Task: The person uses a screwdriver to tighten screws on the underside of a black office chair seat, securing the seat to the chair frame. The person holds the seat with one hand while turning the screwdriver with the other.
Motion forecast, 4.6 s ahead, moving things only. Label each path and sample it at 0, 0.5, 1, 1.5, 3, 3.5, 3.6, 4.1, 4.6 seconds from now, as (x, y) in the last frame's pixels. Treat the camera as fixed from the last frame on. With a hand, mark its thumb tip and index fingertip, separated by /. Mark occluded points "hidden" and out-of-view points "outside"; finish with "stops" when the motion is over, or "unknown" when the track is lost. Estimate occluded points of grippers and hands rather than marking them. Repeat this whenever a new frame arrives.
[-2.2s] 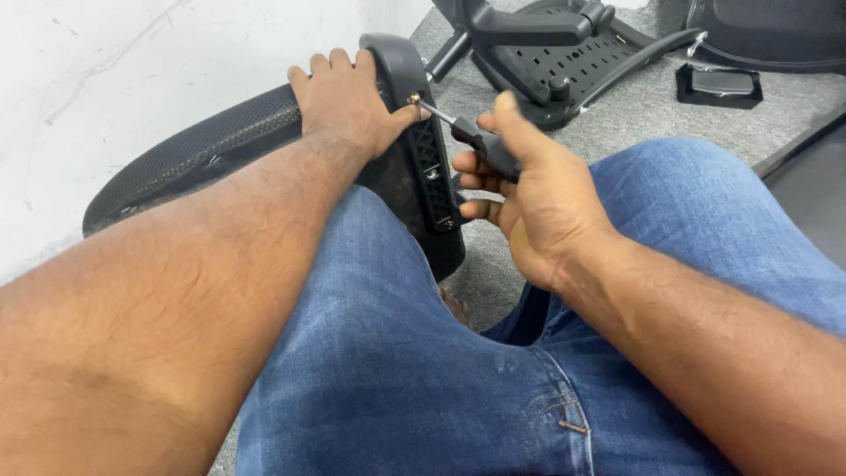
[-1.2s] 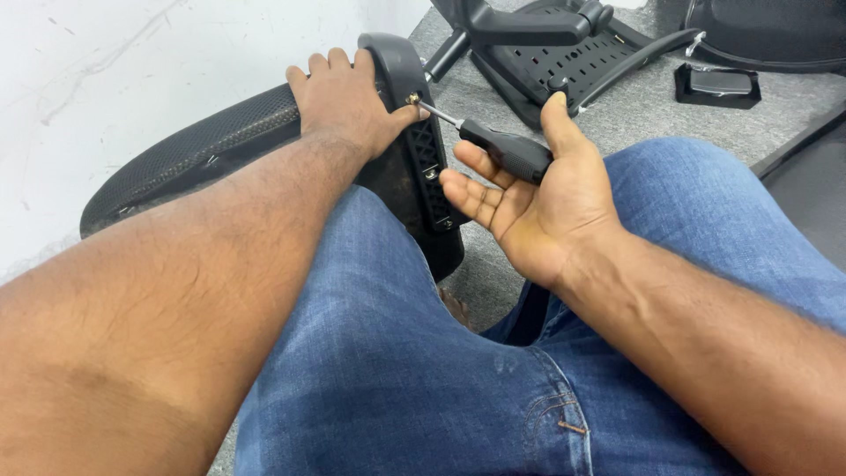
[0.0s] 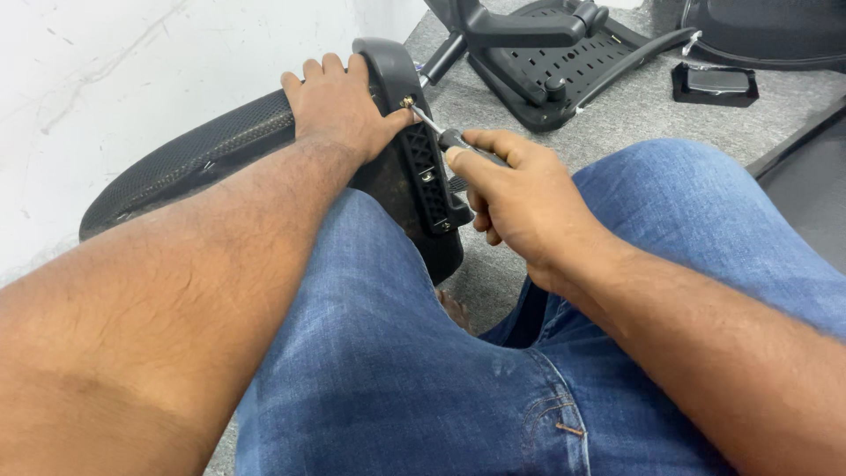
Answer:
black-handled screwdriver: (452, 140) (450, 137) (458, 141) (467, 150) (457, 153) (459, 155) (464, 151) (492, 135) (460, 135)
right hand: (453, 154)/(453, 146) (456, 154)/(456, 144) (457, 165)/(468, 145) (449, 178)/(464, 134) (452, 179)/(458, 141) (456, 185)/(470, 140) (456, 180)/(473, 143) (544, 103)/(491, 137) (455, 156)/(463, 126)

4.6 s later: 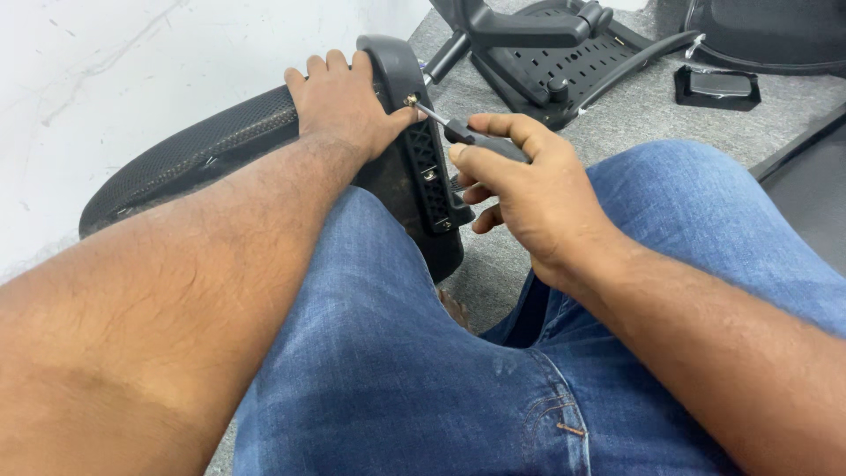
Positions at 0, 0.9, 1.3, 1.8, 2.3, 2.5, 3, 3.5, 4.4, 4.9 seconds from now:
black-handled screwdriver: (464, 134) (462, 137) (483, 141) (472, 147) (465, 143) (468, 145) (467, 142) (460, 159) (489, 141) (475, 143)
right hand: (459, 155)/(467, 125) (454, 131)/(469, 131) (515, 109)/(477, 144) (483, 138)/(460, 138) (466, 157)/(467, 131) (479, 148)/(468, 134) (470, 166)/(470, 137) (458, 188)/(465, 141) (543, 95)/(490, 119) (487, 124)/(474, 153)

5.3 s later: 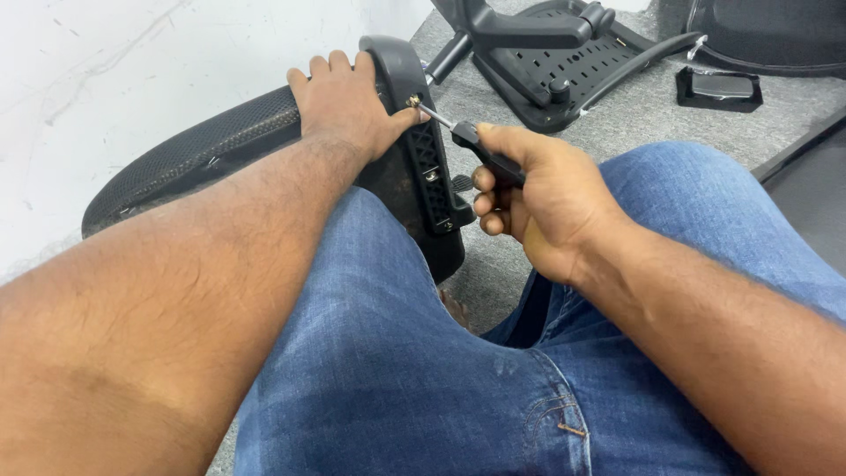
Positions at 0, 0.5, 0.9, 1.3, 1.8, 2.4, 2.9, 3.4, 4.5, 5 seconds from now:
black-handled screwdriver: (477, 144) (459, 139) (487, 145) (478, 151) (477, 151) (491, 141) (476, 145) (466, 143) (481, 154) (482, 150)
right hand: (491, 132)/(473, 159) (456, 156)/(464, 143) (528, 103)/(474, 148) (491, 129)/(473, 151) (484, 135)/(471, 155) (536, 86)/(485, 117) (485, 136)/(468, 133) (472, 152)/(467, 128) (507, 111)/(463, 147) (495, 131)/(477, 145)

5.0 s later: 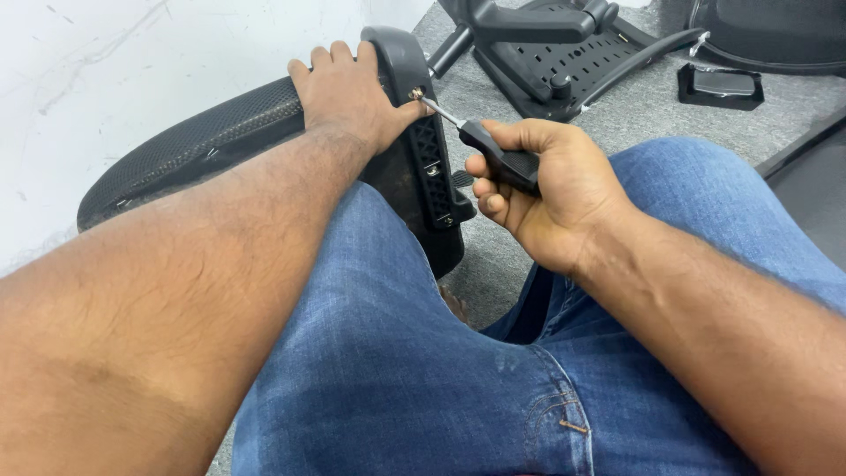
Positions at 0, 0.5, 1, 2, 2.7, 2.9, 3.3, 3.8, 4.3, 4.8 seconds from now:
black-handled screwdriver: (485, 144) (473, 142) (475, 144) (472, 136) (469, 144) (473, 146) (483, 146) (472, 146) (469, 154) (464, 155)
right hand: (498, 125)/(479, 139) (484, 145)/(472, 127) (485, 160)/(481, 131) (475, 145)/(464, 128) (470, 179)/(468, 141) (474, 182)/(480, 136) (496, 131)/(479, 145) (470, 177)/(473, 135) (463, 179)/(463, 120) (457, 179)/(458, 118)

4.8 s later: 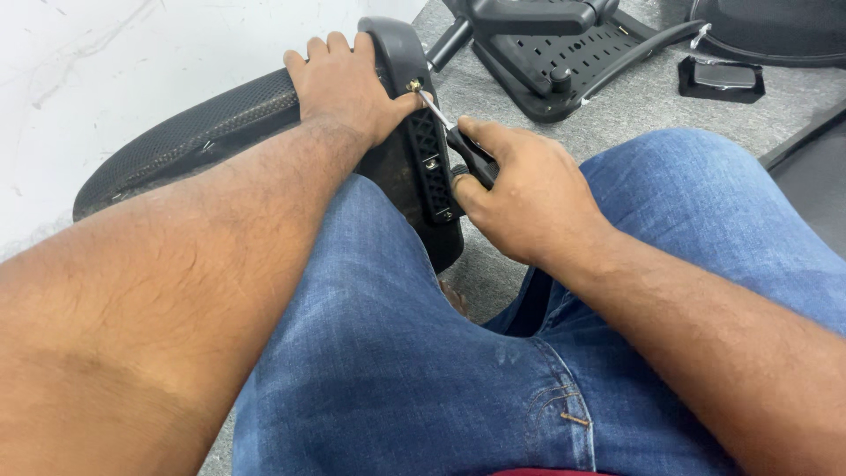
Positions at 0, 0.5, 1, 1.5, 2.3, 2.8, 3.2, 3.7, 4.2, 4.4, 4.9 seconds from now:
black-handled screwdriver: (464, 145) (466, 128) (490, 134) (485, 134) (481, 138) (463, 140) (462, 143) (457, 149) stops
right hand: (456, 170)/(457, 107) (465, 151)/(469, 121) (532, 95)/(471, 125) (503, 114)/(478, 124) (487, 119)/(478, 127) (458, 162)/(461, 123) (456, 160)/(448, 143) (448, 185)/(461, 130) (447, 189)/(458, 146) (449, 185)/(453, 148) (456, 199)/(466, 148)

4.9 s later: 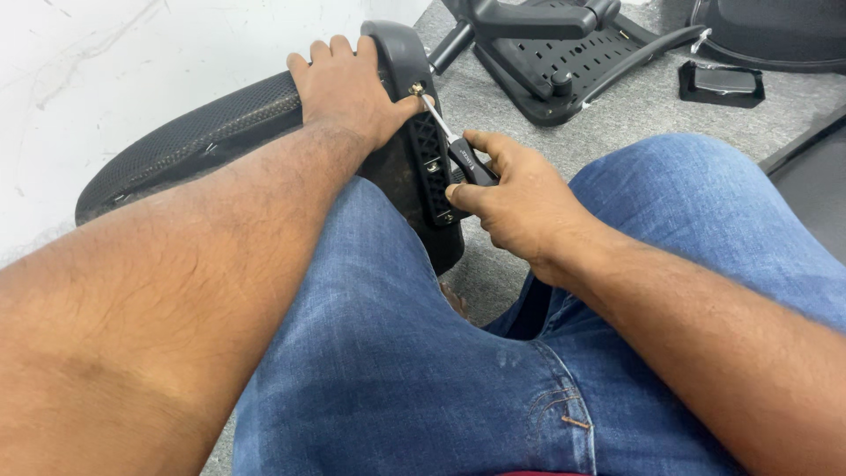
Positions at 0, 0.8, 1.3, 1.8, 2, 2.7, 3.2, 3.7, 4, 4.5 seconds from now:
black-handled screwdriver: (463, 153) (466, 146) (500, 126) (480, 133) (467, 130) (459, 154) (460, 148) (461, 147) (456, 156) (482, 143)
right hand: (458, 202)/(467, 152) (457, 167)/(474, 138) (536, 79)/(498, 115) (488, 122)/(462, 116) (468, 143)/(465, 115) (442, 199)/(445, 103) (457, 197)/(472, 126) (456, 196)/(469, 131) (454, 207)/(453, 120) (501, 101)/(467, 139)

